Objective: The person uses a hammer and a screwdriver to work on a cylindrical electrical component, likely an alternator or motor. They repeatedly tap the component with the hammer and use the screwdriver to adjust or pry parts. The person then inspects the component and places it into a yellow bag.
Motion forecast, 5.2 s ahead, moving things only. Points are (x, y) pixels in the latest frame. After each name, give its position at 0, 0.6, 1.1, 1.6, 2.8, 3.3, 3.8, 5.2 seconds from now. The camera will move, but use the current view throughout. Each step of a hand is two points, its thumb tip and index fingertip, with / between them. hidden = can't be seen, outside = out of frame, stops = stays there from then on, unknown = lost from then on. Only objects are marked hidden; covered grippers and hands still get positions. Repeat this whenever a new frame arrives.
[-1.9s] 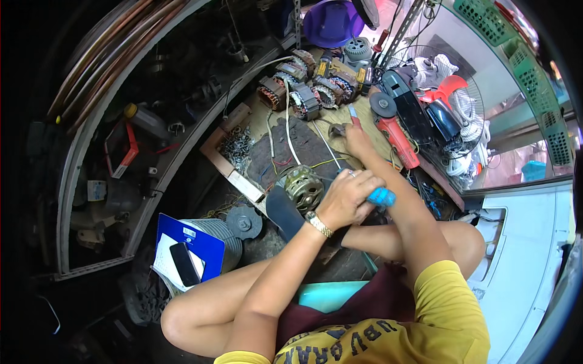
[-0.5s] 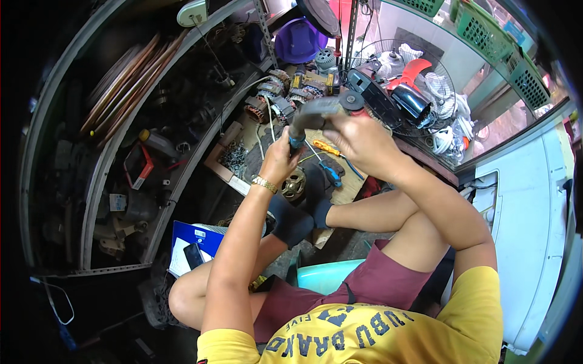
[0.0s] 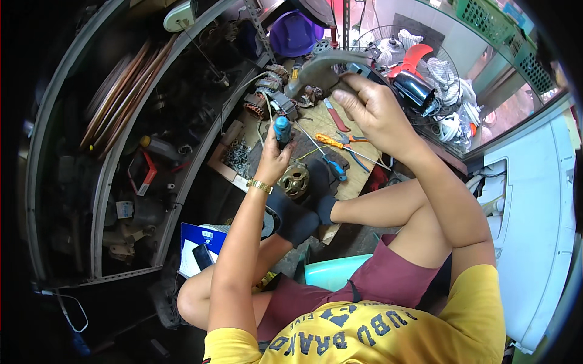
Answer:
claw hammer: (324, 69) (333, 92) (301, 91) (282, 67) (292, 134) (238, 106) (241, 80) outside
large blue-handled screwdriver: (282, 130) (290, 147) (286, 145) (275, 145) (263, 139) (278, 137) (268, 139) (273, 138)
left hand: (294, 144)/(288, 128) (300, 155)/(296, 140) (296, 155)/(291, 140) (287, 154)/(282, 146) (279, 150)/(272, 141) (287, 150)/(280, 132) (281, 151)/(272, 138) (284, 149)/(276, 134)
right hand: (336, 93)/(337, 88) (337, 116)/(338, 105) (313, 120)/(311, 100) (291, 100)/(291, 76) (306, 153)/(315, 146) (252, 124)/(270, 112) (252, 107)/(267, 94) (196, 75)/(212, 51)

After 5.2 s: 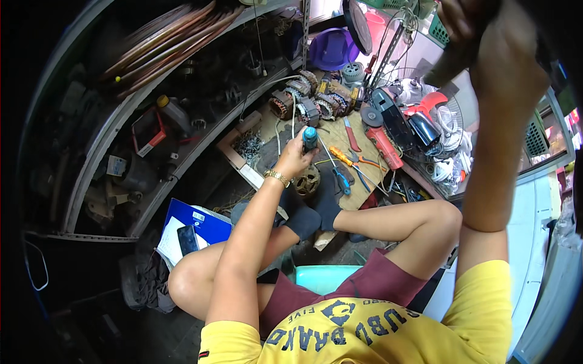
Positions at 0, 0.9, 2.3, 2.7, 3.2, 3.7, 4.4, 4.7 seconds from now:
claw hammer: (460, 45) (432, 24) (353, 116) (349, 116) (348, 124) (388, 89) (369, 91) (360, 93)
large blue-handled screwdriver: (310, 138) (312, 132) (320, 136) (316, 137) (323, 151) (321, 140) (321, 134) (318, 132)
left hand: (316, 151)/(315, 136) (317, 147)/(315, 126) (328, 148)/(326, 139) (328, 152)/(325, 144) (331, 160)/(330, 151) (330, 150)/(327, 145) (330, 148)/(328, 139) (330, 142)/(326, 136)
right hand: (353, 63)/(356, 50) (339, 84)/(338, 73) (352, 128)/(357, 123) (354, 124)/(358, 121) (352, 133)/(357, 127) (386, 109)/(383, 104) (405, 83)/(401, 86) (363, 110)/(366, 105)

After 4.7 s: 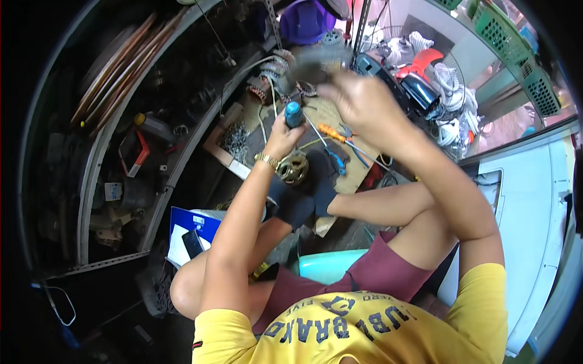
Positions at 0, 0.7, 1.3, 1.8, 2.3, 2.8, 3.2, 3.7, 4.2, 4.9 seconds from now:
claw hammer: (314, 66) (313, 81) (355, 31) outside (307, 9) (293, 92) (319, 41) (300, 82) (302, 70) (339, 56)
large blue-handled screwdriver: (293, 115) (297, 108) (287, 107) (287, 105) (279, 108) (278, 105) (288, 108) (304, 112) (288, 123) (288, 110)
left hand: (309, 124)/(303, 118) (307, 122)/(301, 115) (306, 117)/(301, 114) (301, 118)/(296, 110) (294, 118)/(290, 116) (297, 116)/(293, 113) (300, 119)/(297, 116) (307, 121)/(304, 106) (309, 132)/(303, 125) (303, 122)/(298, 116)
right hand: (320, 87)/(327, 79) (324, 84)/(326, 76) (311, 43)/(309, 41) (292, 31)/(294, 19) (313, 32)/(322, 39) (303, 94)/(315, 90) (306, 66)/(313, 61) (303, 89)/(315, 80) (312, 86)/(324, 83) (340, 76)/(345, 81)

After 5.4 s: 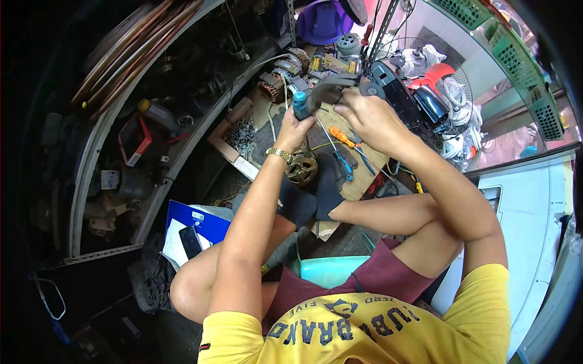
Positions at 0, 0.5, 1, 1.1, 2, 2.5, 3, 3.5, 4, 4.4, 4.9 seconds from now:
claw hammer: (326, 92) (333, 100) (382, 59) (388, 71) (394, 104) (396, 120) (446, 157) (462, 159) (386, 148) (355, 144) (335, 151)
large blue-handled screwdriver: (301, 105) (303, 126) (300, 119) (303, 118) (311, 127) (327, 118) (447, 122) (463, 124) (367, 149) (338, 135) (338, 135)
brass-colored electric motor: (302, 167) (302, 167) (302, 167) (302, 167) (302, 167) (302, 167) (302, 167) (302, 167) (299, 175) (305, 170) (284, 165)
left hand: (317, 120)/(312, 115) (316, 131)/(313, 125) (316, 131)/(310, 127) (318, 132)/(311, 128) (323, 139)/(319, 133) (343, 130)/(335, 120) (337, 228)/(325, 226) (362, 239)/(357, 237) (313, 198)/(295, 180) (307, 181)/(291, 153) (293, 166)/(273, 159)
right hand: (337, 105)/(345, 102) (345, 108)/(353, 104) (387, 77)/(380, 92) (390, 88)/(383, 101) (393, 56)/(379, 59) (362, 151)/(373, 130) (425, 147)/(429, 147) (433, 149)/(437, 150) (376, 165)/(381, 154) (351, 158)/(356, 143) (348, 144)/(347, 139)

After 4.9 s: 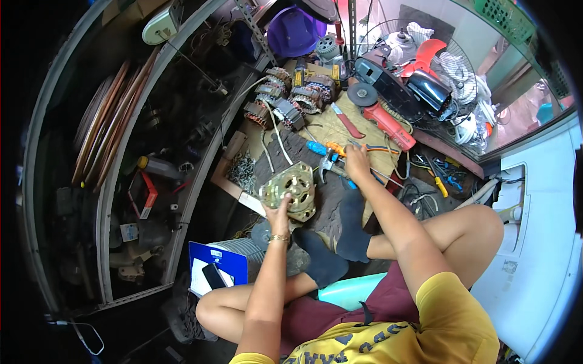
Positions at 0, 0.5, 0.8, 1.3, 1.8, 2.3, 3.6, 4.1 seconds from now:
claw hammer: (332, 166) (332, 166) (332, 166) (332, 166) (332, 166) (332, 166) (332, 168) (530, 119)
orange-handled screwdriver: (337, 149) (352, 116) (395, 127) (361, 165) (368, 161) (367, 161) (326, 146) (330, 137)
brass-colored electric motor: (290, 191) (301, 191) (302, 187) (299, 190) (301, 190) (302, 190) (303, 210) (303, 210)
left hand: (293, 195)/(275, 190) (291, 195)/(272, 195) (293, 188)/(274, 189) (293, 192)/(272, 198) (292, 190)/(272, 196) (293, 191)/(272, 197) (343, 165)/(340, 154) (344, 156)/(335, 152)
right hand: (351, 156)/(350, 150) (349, 133)/(352, 105) (382, 130)/(408, 113) (356, 169)/(377, 153) (362, 166)/(381, 154) (361, 166)/(381, 153) (343, 172)/(347, 163) (514, 142)/(482, 119)

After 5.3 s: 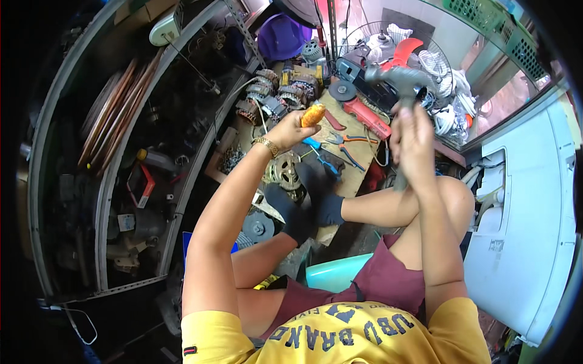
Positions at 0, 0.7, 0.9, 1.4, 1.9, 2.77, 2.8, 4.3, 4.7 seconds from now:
claw hammer: (405, 86) (360, 115) (437, 51) (546, 76) (412, 75) (376, 126) (371, 131) (344, 169) (344, 169)
large blue-handled screwdriver: (312, 143) (312, 143) (312, 143) (312, 143) (312, 143) (312, 143) (312, 143) (312, 143) (306, 125)
orange-handled screwdriver: (312, 116) (315, 120) (317, 114) (314, 109) (335, 117) (331, 125) (331, 125) (326, 117) (326, 113)
brass-colored electric motor: (285, 171) (285, 171) (285, 171) (285, 171) (285, 171) (275, 191) (278, 189) (287, 158) (288, 174)
left hand: (324, 134)/(318, 131) (325, 132)/(324, 127) (325, 128)/(318, 126) (324, 123)/(317, 123) (330, 132)/(328, 125) (324, 173)/(305, 147) (324, 178)/(301, 153) (293, 171)/(266, 160) (297, 186)/(288, 157)
right hand: (402, 111)/(392, 115) (448, 111)/(436, 98) (420, 85)/(411, 89) (540, 71)/(523, 61) (397, 90)/(393, 93) (375, 132)/(377, 124) (374, 139)/(375, 131) (338, 127)/(340, 119) (320, 135)/(319, 130)

